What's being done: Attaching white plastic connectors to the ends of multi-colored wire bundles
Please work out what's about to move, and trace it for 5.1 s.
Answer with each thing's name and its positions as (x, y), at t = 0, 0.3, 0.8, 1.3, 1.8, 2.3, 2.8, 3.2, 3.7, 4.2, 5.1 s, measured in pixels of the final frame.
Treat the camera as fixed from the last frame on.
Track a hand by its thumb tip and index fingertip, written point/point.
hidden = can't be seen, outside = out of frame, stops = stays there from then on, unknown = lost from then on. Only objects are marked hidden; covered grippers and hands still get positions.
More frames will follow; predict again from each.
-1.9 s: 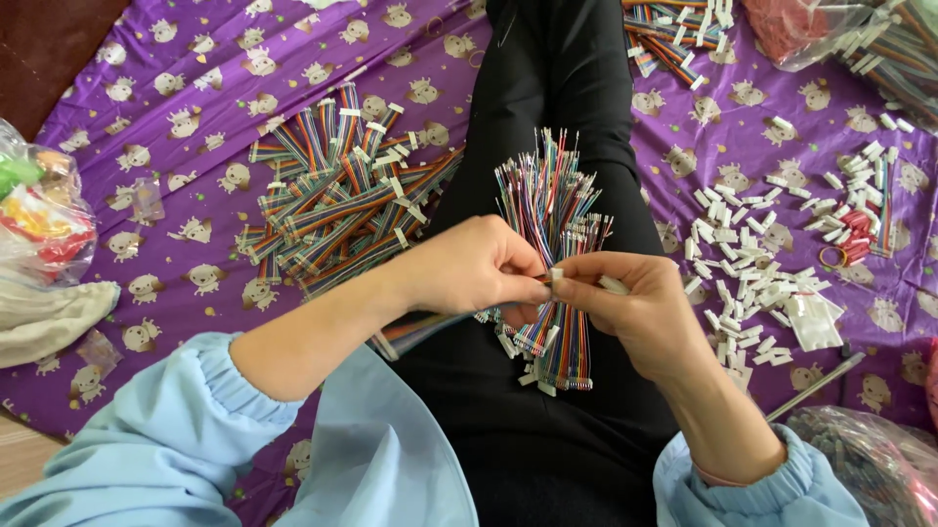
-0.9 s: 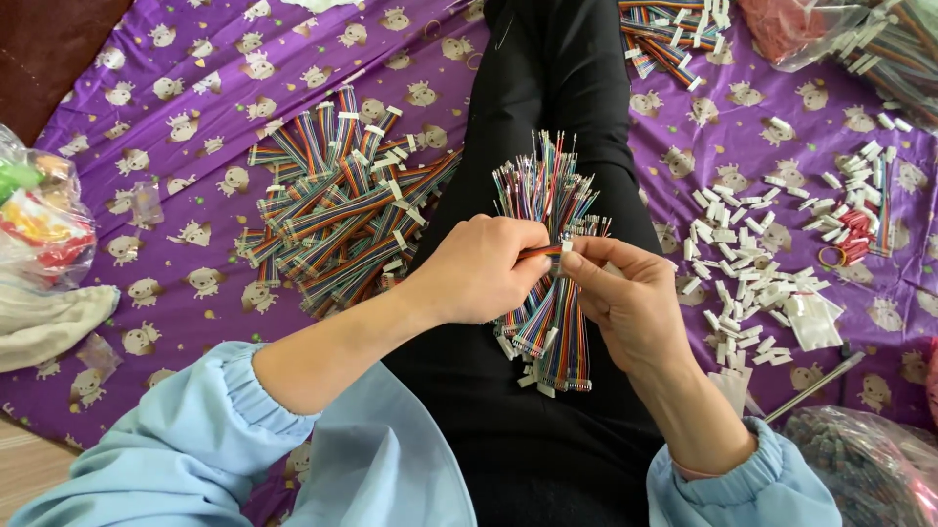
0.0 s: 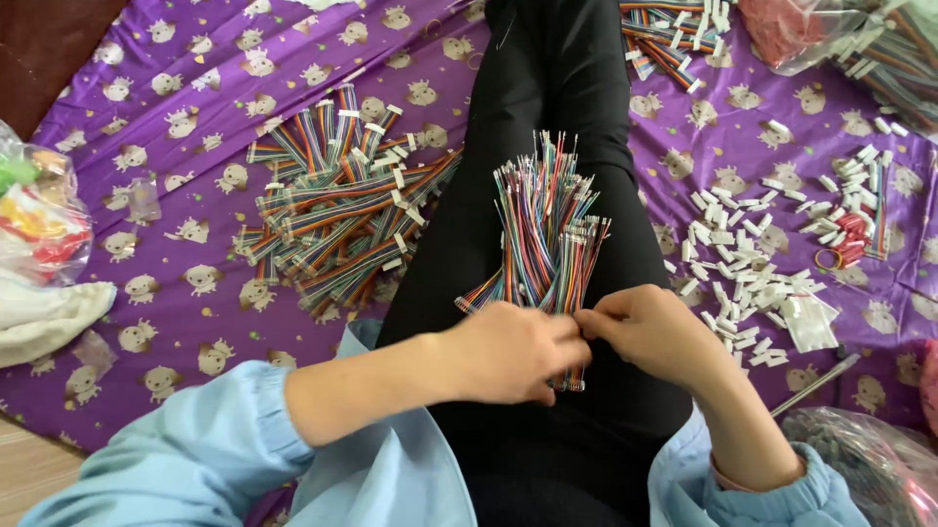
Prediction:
multi-colored ribbon cable: hidden hidden (567, 291) (617, 194) (583, 169) (524, 206) (509, 287) (502, 293) (487, 284) (488, 298) (479, 301)
handful of white plastic connectors: hidden hidden (659, 314) (669, 311) hidden hidden hidden hidden (585, 268) (584, 291) hidden
left hand: (549, 400)/(573, 357) (556, 349)/(569, 357) (590, 309)/(603, 305) (577, 268)/(604, 276) (588, 224)/(593, 239) (520, 112)/(542, 114) (580, 247)/(582, 246) (584, 256)/(583, 257) (553, 243)/(555, 249) (556, 278)/(558, 280) (552, 303)/(549, 308)
right hand: (579, 317)/(586, 335) (596, 289)/(594, 321) (625, 262)/(610, 318) (625, 267)/(662, 307) (553, 282)/(548, 280) (539, 303)/(533, 305) (591, 200)/(565, 208) (589, 213)/(574, 216) (598, 243)/(564, 228) (569, 245)/(550, 240) (555, 282)/(547, 273)

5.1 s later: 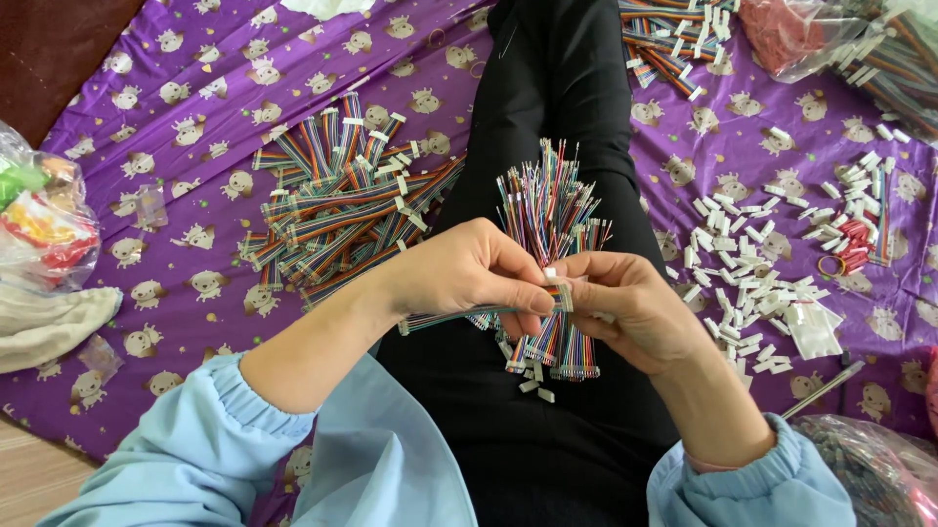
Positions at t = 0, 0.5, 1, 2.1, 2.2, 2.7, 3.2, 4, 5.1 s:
multi-colored ribbon cable: (481, 309) (460, 299) (455, 297) (448, 296) (451, 304) (450, 300) (454, 301) (452, 302) (452, 309)
white plastic connector: (551, 275) (555, 284) (551, 285) (561, 275) (546, 283) (549, 284) (552, 287) (547, 291) (541, 292)
handful of white plastic connectors: hidden hidden hidden (612, 283) (600, 288) hidden hidden hidden (589, 295)
left hand: (553, 311)/(550, 316) (537, 305)/(534, 303) (534, 306)/(529, 306) (528, 292)/(522, 297) (534, 305)/(530, 308) (533, 308)/(526, 309) (534, 312)/(528, 313) (531, 311)/(527, 311) (533, 311)/(529, 319)

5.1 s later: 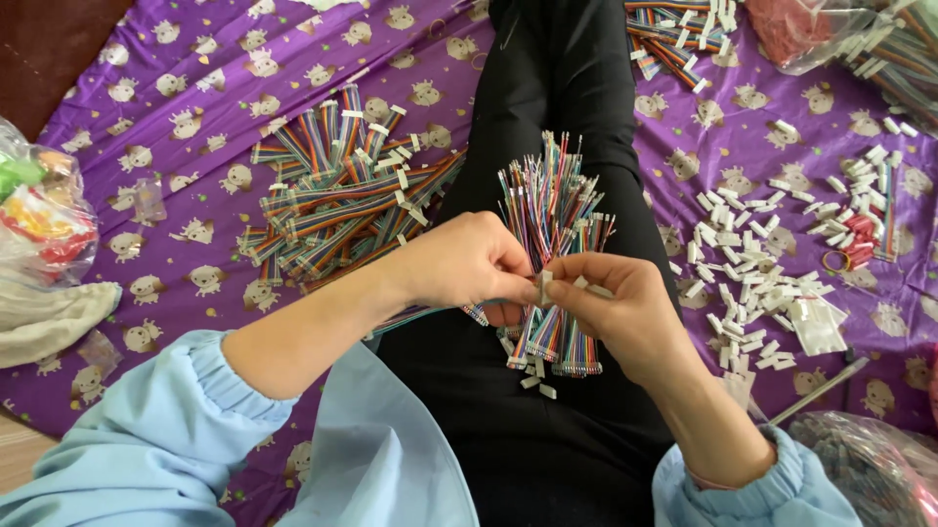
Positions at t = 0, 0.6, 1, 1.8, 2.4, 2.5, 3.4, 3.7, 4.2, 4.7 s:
multi-colored ribbon cable: (454, 303) (464, 297) (488, 281) hidden hidden hidden hidden hidden hidden hidden
multi-colored ribbon cable: hidden hidden hidden (578, 299) (606, 254) (593, 224) (553, 180) (539, 197) (524, 276) (518, 266)
white plastic connector: (545, 285) (553, 284) (569, 270) hidden hidden hidden hidden hidden hidden hidden
handful of white plastic connectors: (594, 288) (602, 290) (613, 279) hidden hidden hidden hidden hidden hidden hidden
left hand: (537, 304)/(533, 313) (534, 291)/(530, 313) (537, 269)/(525, 293) (477, 216)/(490, 188) (610, 264)/(637, 275) (603, 251)/(634, 250) (578, 191)/(595, 207) (554, 170)/(570, 193) (585, 225)/(589, 234) (587, 227)/(589, 233)
right hand: (546, 289)/(546, 278) (553, 287)/(550, 278) (568, 273)/(571, 266) (557, 345)/(594, 352) (622, 289)/(626, 319) (607, 269)/(603, 304) (560, 283)/(550, 293) (557, 293)/(545, 304) (591, 204)/(571, 220) (599, 186)/(579, 192)

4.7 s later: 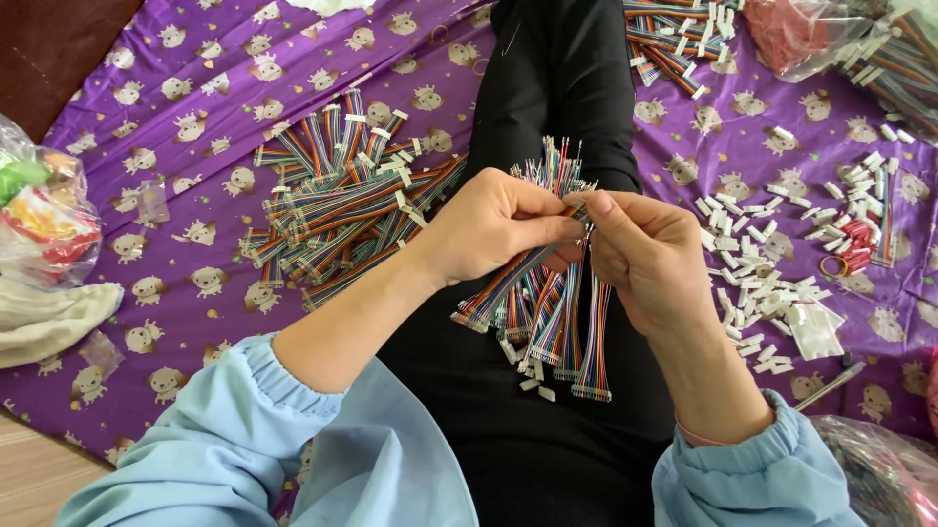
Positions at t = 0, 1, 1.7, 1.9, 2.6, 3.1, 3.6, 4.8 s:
multi-colored ribbon cable: (516, 269) (510, 270) (511, 268) (510, 272) (512, 277) (509, 271) (516, 273) (498, 263)
left hand: (584, 232)/(586, 237) (574, 238)/(577, 240) (576, 241)/(577, 238) (573, 244)/(576, 240) (572, 248)/(571, 246) (567, 235)/(568, 239) (569, 234)/(568, 242) (551, 228)/(552, 242)
right hand: (596, 191)/(576, 197) (574, 206)/(571, 222) (593, 196)/(577, 240) (589, 208)/(594, 267) (604, 207)/(567, 223) (597, 202)/(578, 257) (597, 206)/(586, 268) (603, 240)/(576, 216)

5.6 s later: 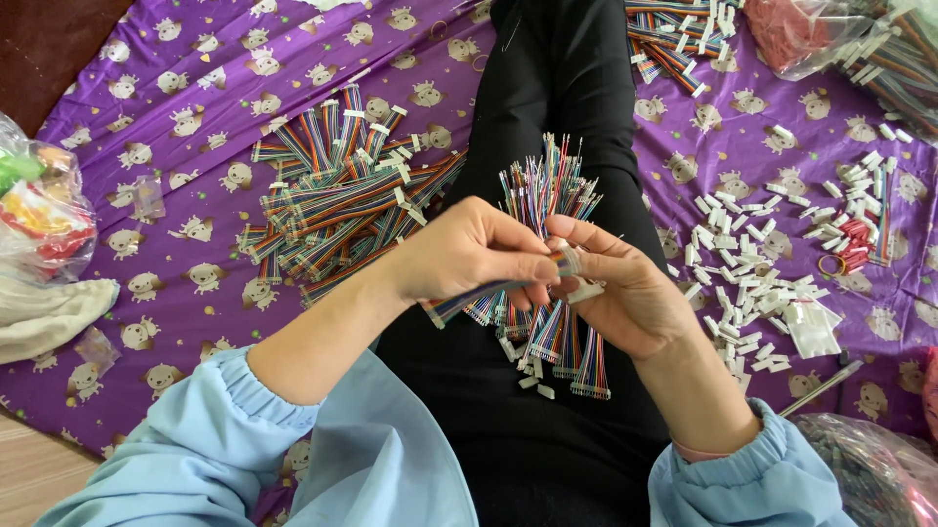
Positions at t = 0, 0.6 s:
handful of white plastic connectors: (583, 290) (617, 299)
right hand: (568, 258)/(553, 223) (565, 267)/(552, 254)

